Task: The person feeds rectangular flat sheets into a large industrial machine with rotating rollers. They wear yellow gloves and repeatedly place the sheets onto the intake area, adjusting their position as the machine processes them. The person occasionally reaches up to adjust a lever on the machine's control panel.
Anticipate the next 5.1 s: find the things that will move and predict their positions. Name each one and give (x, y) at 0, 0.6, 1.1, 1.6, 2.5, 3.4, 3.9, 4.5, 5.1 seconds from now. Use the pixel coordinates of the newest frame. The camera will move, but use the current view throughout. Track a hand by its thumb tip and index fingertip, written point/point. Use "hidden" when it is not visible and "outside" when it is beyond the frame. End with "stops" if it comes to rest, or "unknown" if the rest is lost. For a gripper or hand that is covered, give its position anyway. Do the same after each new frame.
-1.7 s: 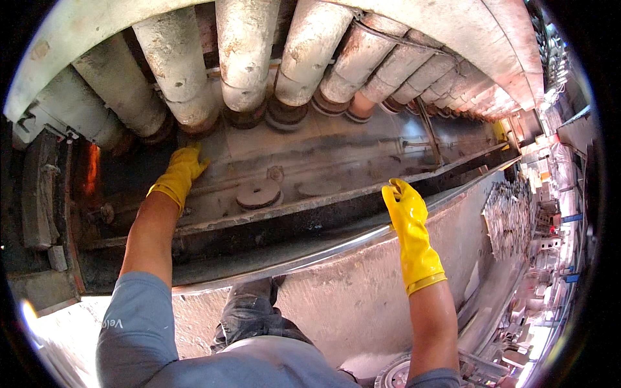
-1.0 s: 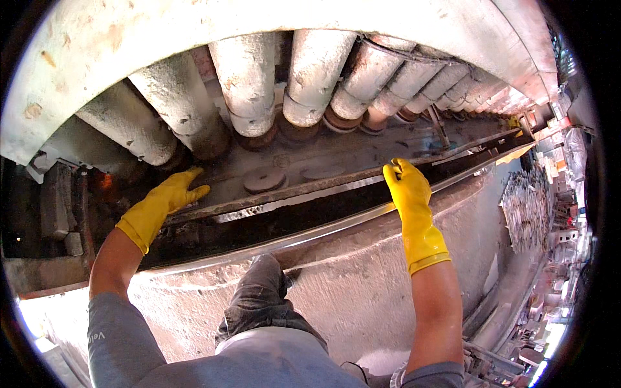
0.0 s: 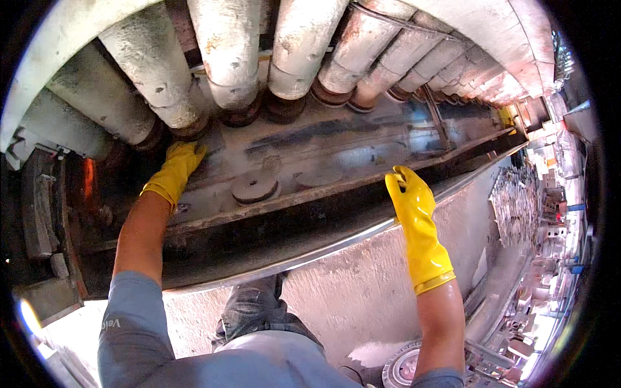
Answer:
flat rectangular grey and beige sheet: (286, 131) (283, 132) (281, 145) (278, 144) hidden (284, 150) (291, 151) hidden hidden
left hand: (204, 149)/(193, 146) (205, 164)/(197, 143) (206, 184)/(199, 162) (210, 195)/(204, 171) unknown
right hand: (389, 175)/(398, 168) (393, 195)/(402, 185) (400, 216)/(409, 205) (406, 227)/(414, 216) (408, 231)/(416, 219) (405, 227)/(415, 214) (402, 210)/(410, 199) (393, 180)/(402, 172) (386, 158)/(396, 152)

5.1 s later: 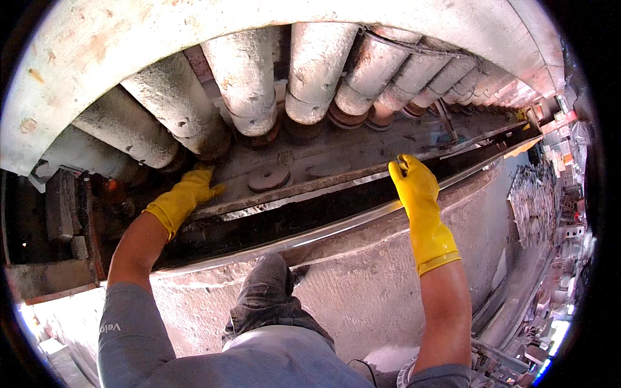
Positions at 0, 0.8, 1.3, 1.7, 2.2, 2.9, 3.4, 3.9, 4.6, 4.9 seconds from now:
flat rectangular grey and beige sheet: hidden (300, 147) (298, 153) (301, 156) (303, 163) stops
left hand: (219, 189)/(210, 164) (231, 167)/(222, 159) (233, 174)/(225, 159) (236, 185)/(228, 167) (241, 201)/(233, 182) (245, 206)/(236, 187) (245, 208)/(236, 188) (242, 203)/(234, 185) (239, 197)/(230, 179) (236, 190)/(229, 171)
right hand: (393, 163)/(403, 157) (407, 200)/(416, 191) (409, 209)/(418, 199) (413, 224)/(422, 213) (419, 240)/(428, 229) (421, 246)/(430, 234) (421, 247)/(430, 234) (419, 242)/(428, 230) (416, 237)/(426, 224) (414, 223)/(424, 212)

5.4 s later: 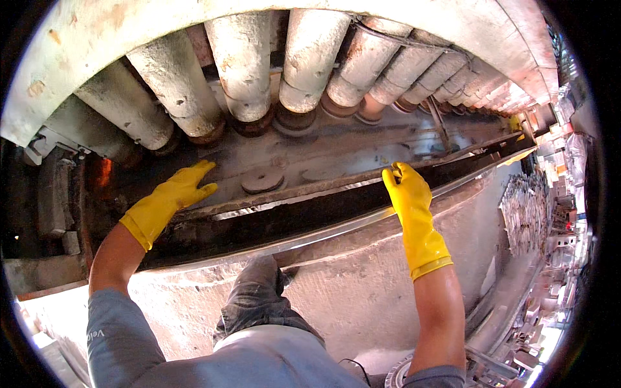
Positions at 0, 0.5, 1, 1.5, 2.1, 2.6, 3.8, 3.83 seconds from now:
left hand: (214, 188)/(211, 163) (209, 169)/(207, 148) (222, 166)/(213, 141) (231, 149)/(222, 138) (230, 160)/(223, 143) (233, 177)/(226, 158) (238, 181)/(231, 162) (238, 181)/(231, 162)
right hand: (387, 171)/(397, 166) (378, 147)/(389, 143) (379, 154)/(391, 150) (391, 183)/(401, 175) (391, 196)/(401, 186) (396, 216)/(406, 206) (403, 221)/(412, 211) (403, 220)/(412, 211)

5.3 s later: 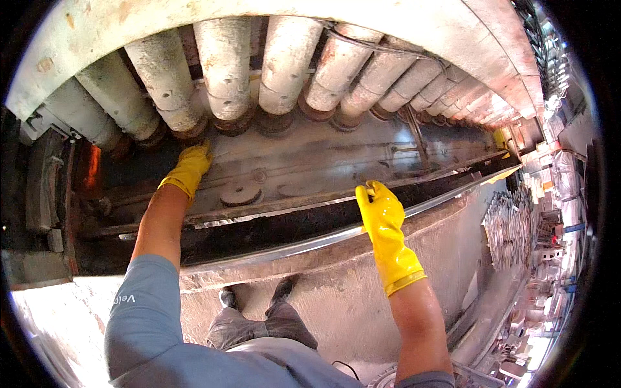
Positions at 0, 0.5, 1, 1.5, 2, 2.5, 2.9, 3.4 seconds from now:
flat rectangular grey and beige sheet: (277, 144) hidden hidden hidden (276, 144) (277, 147) (282, 152) (286, 155)
left hand: (208, 159)/(205, 142) (189, 185)/(186, 164) (202, 171)/(199, 151) (227, 153)/(211, 136) (226, 151)/(214, 141) (229, 160)/(215, 143) (271, 181)/(237, 155) (249, 180)/(225, 161)
right hand: (359, 188)/(371, 184) (350, 165)/(360, 162) (355, 151)/(364, 151) (356, 170)/(366, 167) (362, 197)/(373, 190) (365, 207)/(376, 200) (369, 227)/(380, 218) (373, 240)/(384, 231)

